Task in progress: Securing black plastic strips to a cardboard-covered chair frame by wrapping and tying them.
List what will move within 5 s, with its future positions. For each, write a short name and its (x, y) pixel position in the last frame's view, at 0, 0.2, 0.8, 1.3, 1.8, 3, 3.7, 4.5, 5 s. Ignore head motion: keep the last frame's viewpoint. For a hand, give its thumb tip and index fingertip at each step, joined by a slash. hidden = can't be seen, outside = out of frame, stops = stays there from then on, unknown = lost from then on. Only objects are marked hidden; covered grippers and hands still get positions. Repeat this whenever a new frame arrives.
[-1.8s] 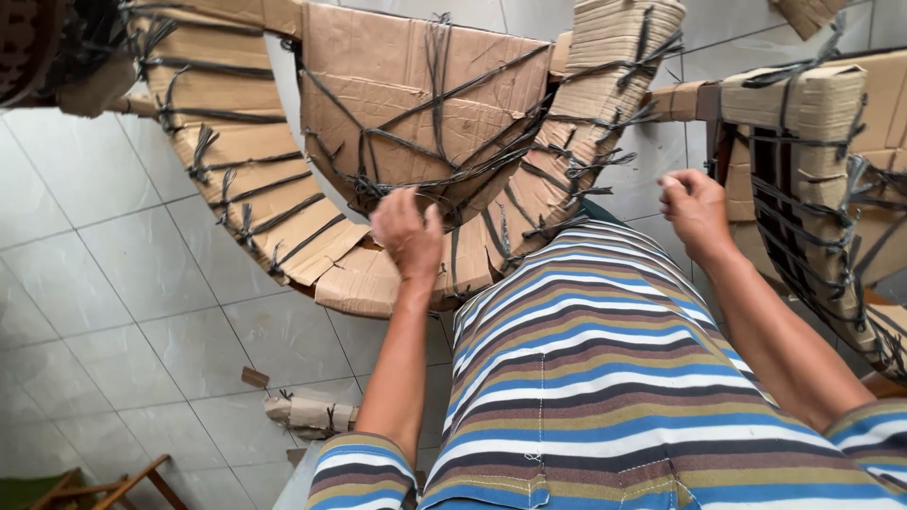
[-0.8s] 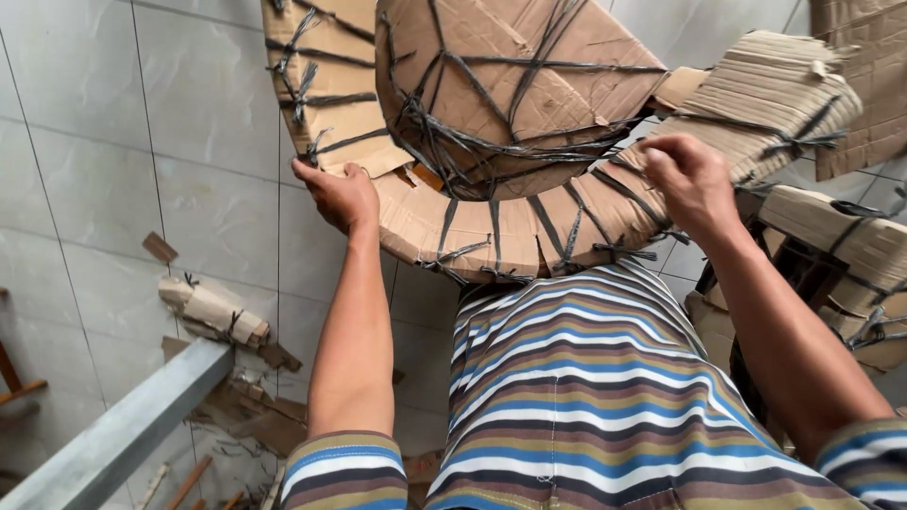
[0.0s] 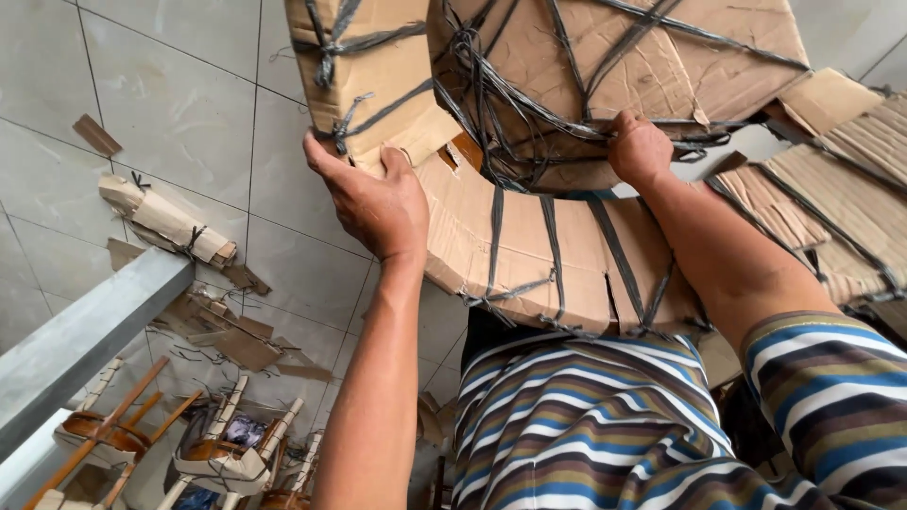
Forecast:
black plastic strip: (609, 136) (614, 138) (750, 189) (754, 313) (874, 449) outside (759, 232) (737, 140) (846, 204)
left hand: (383, 155)/(305, 135) (385, 154)/(305, 134) (394, 156)/(315, 132) (701, 433)/(679, 375) (688, 396)/(654, 404) (746, 206)/(738, 189) (745, 192)/(738, 181) (762, 142)/(754, 157) outside
right hand: (610, 142)/(617, 132) (613, 132)/(622, 128) (780, 186)/(780, 141) (759, 332)/(772, 311) outside outside (785, 219)/(780, 216) (718, 227)/(726, 212) (837, 260)/(810, 251)

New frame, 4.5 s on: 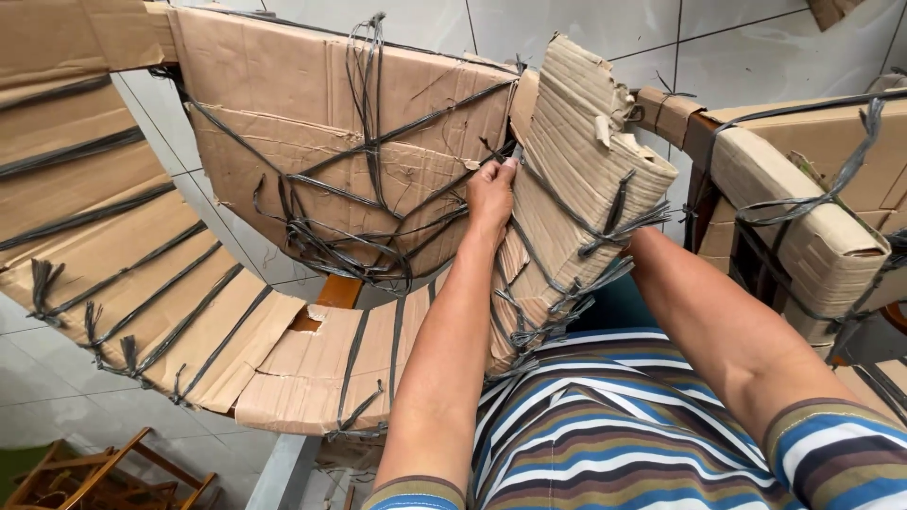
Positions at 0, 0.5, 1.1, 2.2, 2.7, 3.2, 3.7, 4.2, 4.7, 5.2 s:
black plastic strip: (507, 159) (515, 222) (560, 310) (591, 292) (605, 275) (577, 268) (565, 257) (563, 276) (580, 256) (624, 298)
left hand: (508, 160)/(512, 173) (427, 207)/(446, 211) (534, 292)/(544, 291) (601, 295)/(603, 302) (590, 280)/(589, 277) (589, 272)/(588, 270) (559, 237)/(554, 250) (562, 252)/(557, 227) (548, 260)/(545, 265) (598, 286)/(610, 285)
right hand: (564, 220)/(571, 198) (616, 227)/(602, 224) (581, 330)/(584, 323) (615, 311)/(606, 296) (639, 289)/(637, 290) (599, 314)/(593, 265) (565, 285)/(570, 271) (571, 298)/(566, 295) (625, 259)/(622, 253) (695, 302)/(692, 301)

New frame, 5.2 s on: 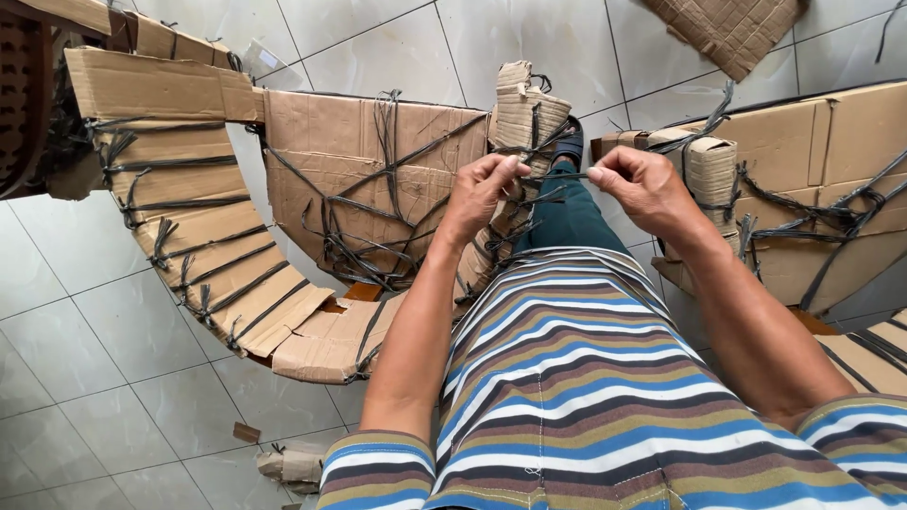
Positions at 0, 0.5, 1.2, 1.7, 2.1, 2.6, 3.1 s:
black plastic strip: (541, 176) (526, 158) (517, 162) (511, 166) (512, 163) (515, 167) (522, 170)
left hand: (516, 159)/(529, 165) (530, 174)/(532, 171) (520, 162)/(522, 161) (511, 158)/(513, 152) (510, 180)/(503, 138) (518, 188)/(517, 173) (514, 181)/(510, 179)
right hand: (591, 172)/(593, 177) (544, 138)/(527, 130) (540, 170)/(526, 167) (520, 171)/(516, 165) (520, 175)/(515, 169) (524, 171)/(518, 175) (531, 163)/(528, 168)

